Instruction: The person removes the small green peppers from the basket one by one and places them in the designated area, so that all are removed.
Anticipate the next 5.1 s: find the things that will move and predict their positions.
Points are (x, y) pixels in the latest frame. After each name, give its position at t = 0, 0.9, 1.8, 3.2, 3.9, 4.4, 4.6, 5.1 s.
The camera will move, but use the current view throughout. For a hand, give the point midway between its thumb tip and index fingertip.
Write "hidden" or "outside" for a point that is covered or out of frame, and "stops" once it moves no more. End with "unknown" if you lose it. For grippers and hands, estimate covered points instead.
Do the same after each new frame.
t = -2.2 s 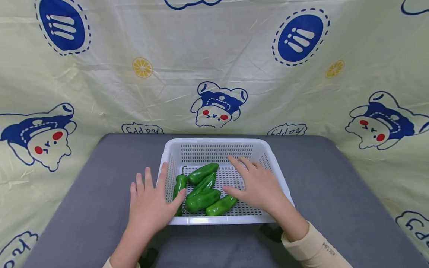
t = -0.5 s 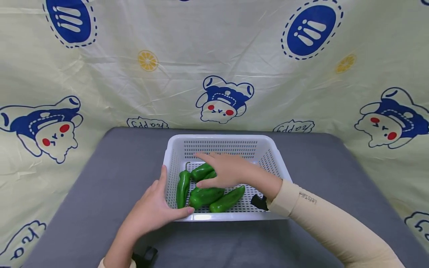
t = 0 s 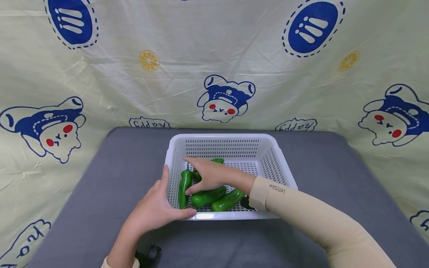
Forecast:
small green pepper: (184, 187) (184, 187) (184, 187) (186, 187) (193, 176) (209, 168) (222, 165) (261, 158)
right hand: (192, 173) (194, 169) (197, 168) (189, 188) (195, 171) (209, 163) (221, 161) (258, 151)

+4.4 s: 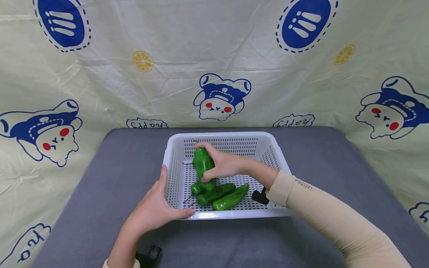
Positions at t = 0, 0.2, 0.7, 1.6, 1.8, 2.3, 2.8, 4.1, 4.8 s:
small green pepper: (204, 167) (216, 164) (255, 156) (313, 166) (311, 171) (305, 178) stops
right hand: (206, 162) (218, 160) (254, 148) (313, 155) (312, 162) (308, 169) (314, 143) (217, 151) (213, 168)

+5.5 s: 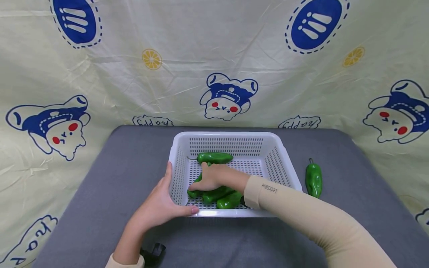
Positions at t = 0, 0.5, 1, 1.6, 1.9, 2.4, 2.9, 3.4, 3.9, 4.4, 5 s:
small green pepper: (198, 187) (193, 186) (198, 178) (234, 156) (270, 152) (311, 155) (312, 168) (302, 176) (302, 179) hidden hidden
right hand: (205, 175) (195, 179) (198, 169) (231, 150) (266, 146) (305, 148) (308, 162) (296, 171) (297, 171) (299, 140) (252, 164)

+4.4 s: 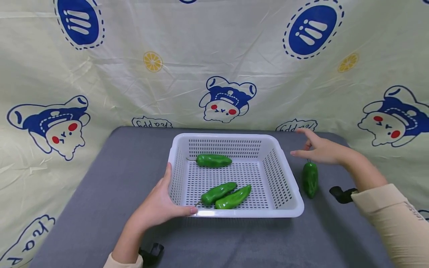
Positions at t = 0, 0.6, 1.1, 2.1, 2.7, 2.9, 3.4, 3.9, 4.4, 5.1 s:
small green pepper: (219, 192) (219, 192) (219, 192) (219, 192) (209, 188) (205, 187) (198, 183) (196, 184) (195, 184) (190, 182)
small light green pepper: (234, 199) (234, 199) (234, 199) (224, 202) (219, 200) (216, 197) (210, 194) (222, 189) stops
right hand: (297, 142) (251, 165) (233, 178) (225, 185) (219, 181) (214, 179) (203, 177) (202, 178) (202, 180) (193, 179)

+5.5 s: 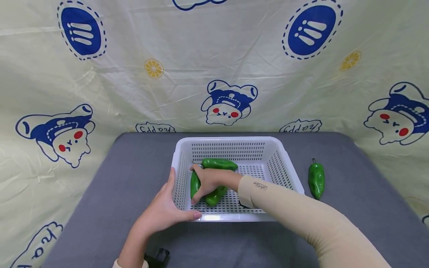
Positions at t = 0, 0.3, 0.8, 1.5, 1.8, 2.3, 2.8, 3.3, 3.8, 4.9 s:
small green pepper: (196, 185) (202, 176) (239, 165) (312, 161) (320, 174) (311, 184) (309, 179) stops
right hand: (198, 183) (205, 174) (238, 164) (309, 157) (316, 170) (307, 183) (312, 151) (258, 162) (246, 180) (226, 174)

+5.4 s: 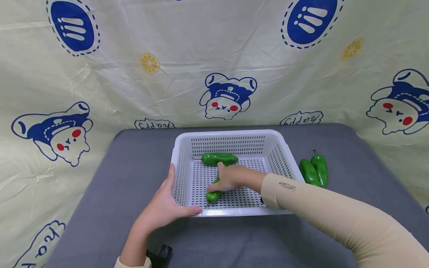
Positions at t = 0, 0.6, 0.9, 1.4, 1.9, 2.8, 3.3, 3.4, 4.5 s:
small light green pepper: (215, 190) (212, 184) (212, 176) (223, 159) (271, 152) (315, 169) (306, 178) (305, 177) (312, 195)
right hand: (221, 174) (212, 176) (212, 170) (224, 153) (272, 145) (314, 160) (297, 174) (296, 175) (241, 159)

